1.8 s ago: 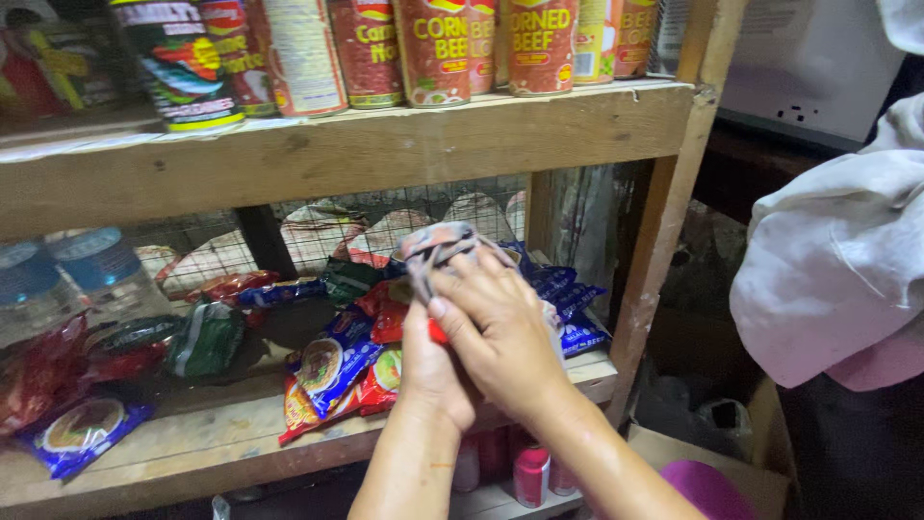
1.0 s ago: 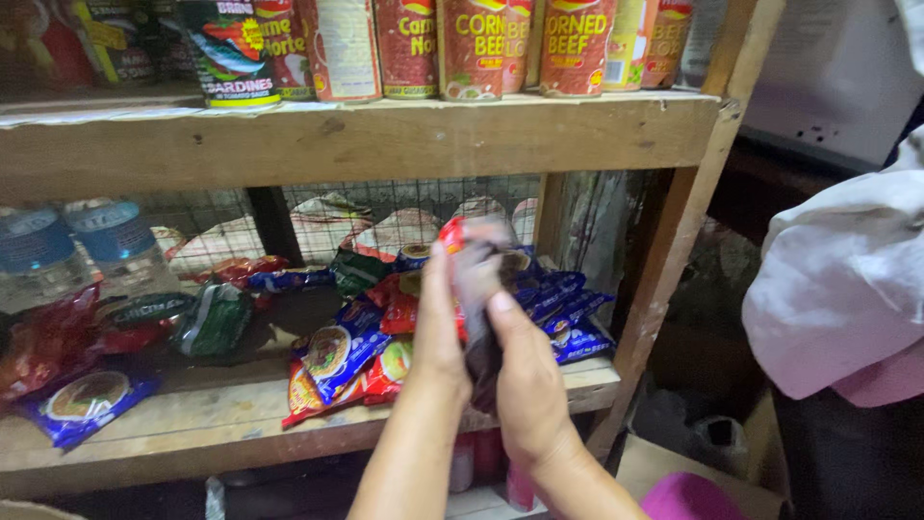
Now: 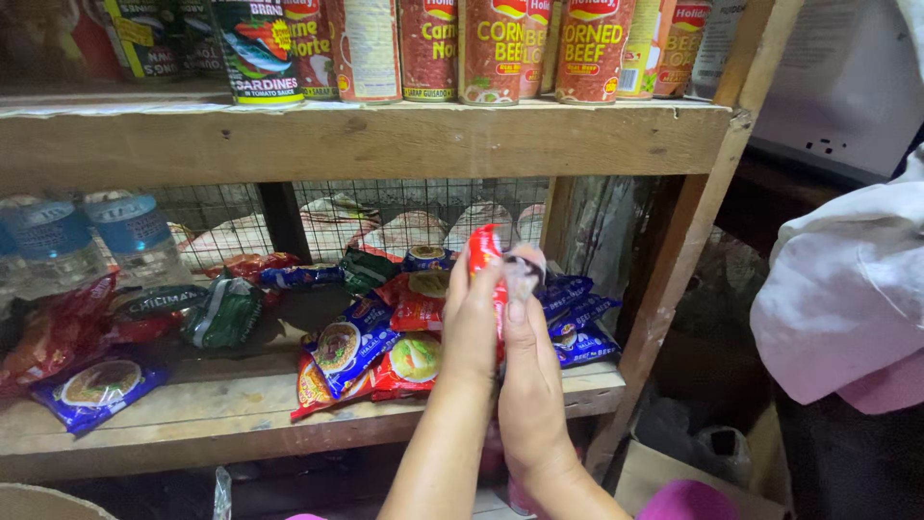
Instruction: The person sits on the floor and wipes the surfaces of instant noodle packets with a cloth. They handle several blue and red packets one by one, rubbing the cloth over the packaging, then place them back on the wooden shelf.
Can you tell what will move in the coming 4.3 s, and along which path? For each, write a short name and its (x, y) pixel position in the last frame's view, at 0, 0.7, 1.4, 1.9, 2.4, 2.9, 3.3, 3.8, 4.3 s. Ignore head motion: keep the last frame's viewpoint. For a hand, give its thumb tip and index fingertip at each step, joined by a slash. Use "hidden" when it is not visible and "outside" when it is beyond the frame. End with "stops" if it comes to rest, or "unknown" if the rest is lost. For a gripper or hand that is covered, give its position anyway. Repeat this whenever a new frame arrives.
red instant noodle packet: (489, 274) (497, 280) (489, 294) (511, 294) (456, 331) (471, 299) (459, 310) (466, 334) (476, 318)
grey patterned cloth: (523, 274) (525, 276) (523, 260) (551, 274) (472, 271) (512, 287) (497, 279) (490, 295) (522, 296)
left hand: (489, 262)/(488, 242) (496, 258)/(485, 220) (484, 263)/(503, 244) (517, 269)/(528, 242) (432, 264)/(483, 263) (478, 294)/(480, 253) (462, 285)/(490, 274) (460, 288)/(495, 282) (472, 295)/(495, 279)
right hand: (522, 306)/(490, 279) (524, 304)/(492, 270) (519, 291)/(490, 258) (542, 290)/(505, 265) (468, 326)/(458, 276) (488, 327)/(485, 272) (483, 327)/(475, 279) (490, 347)/(479, 309) (513, 331)/(506, 299)

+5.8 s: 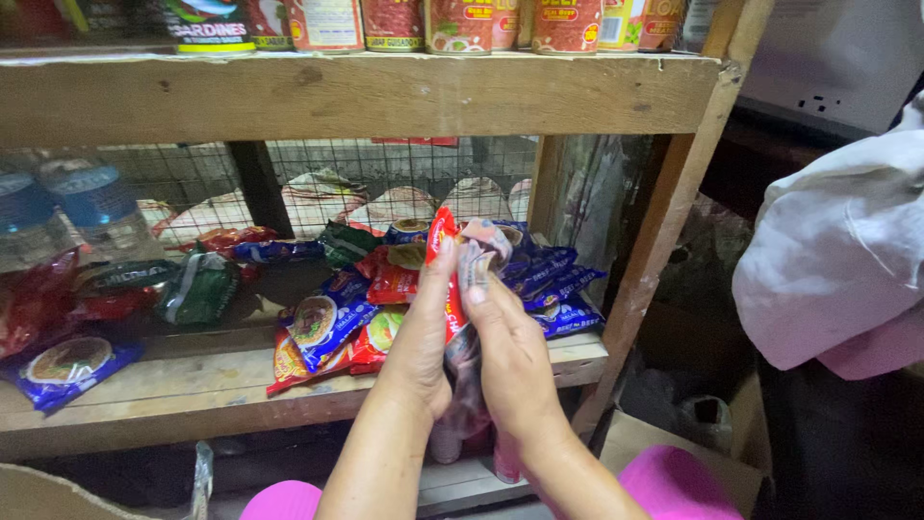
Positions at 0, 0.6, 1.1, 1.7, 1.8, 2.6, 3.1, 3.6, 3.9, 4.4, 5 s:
red instant noodle packet: (449, 282) (483, 276) (465, 292) (470, 279) (458, 281) (473, 290) (498, 294) (506, 303) (491, 313) (480, 312) (467, 266)
grey patterned cloth: (479, 267) (526, 261) (493, 254) (528, 262) (501, 262) (520, 263) (565, 262) (540, 424) (529, 420) (517, 402) (493, 364)
left hand: (442, 244)/(480, 236) (472, 245)/(511, 239) (451, 242)/(508, 245) (452, 238)/(498, 237) (437, 234)/(488, 235) (460, 240)/(511, 242) (506, 272)/(510, 251) (513, 291)/(513, 272) (494, 293)/(496, 282) (479, 290)/(484, 282) (443, 236)/(457, 248)
right hand: (474, 293)/(458, 265) (521, 276)/(489, 251) (496, 293)/(481, 264) (518, 298)/(500, 264) (498, 307)/(478, 277) (505, 308)/(497, 269) (521, 299)/(528, 275) (523, 290)/(522, 274) (521, 296)/(512, 285) (507, 293)/(499, 279) (500, 267)/(485, 279)

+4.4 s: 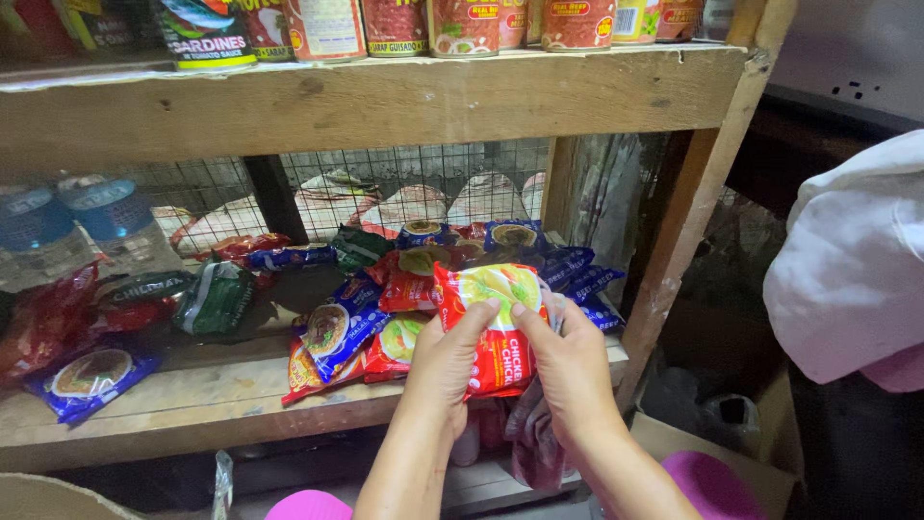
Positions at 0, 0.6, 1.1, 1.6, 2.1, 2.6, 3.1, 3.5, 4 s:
red instant noodle packet: (494, 325) (480, 275) (483, 244) (483, 244) hidden hidden hidden hidden hidden
grey patterned cloth: (534, 419) (508, 375) (503, 341) (485, 330) (439, 299) (451, 295) (459, 290) (470, 291) (486, 309)
left hand: (492, 303)/(497, 293) (454, 246)/(469, 256) (440, 274)/(445, 279) (408, 275)/(418, 276) (406, 256)/(415, 259) (406, 232)/(421, 240) (454, 204)/(470, 184) (460, 203)/(479, 199) (450, 211)/(469, 218)
right hand: (521, 305)/(513, 290) (514, 275)/(499, 287) (515, 276)/(511, 274) (496, 266)/(487, 263) (456, 253)/(448, 244) (499, 254)/(489, 240) (474, 240)/(463, 245) (487, 234)/(483, 228) (497, 206)/(478, 214)

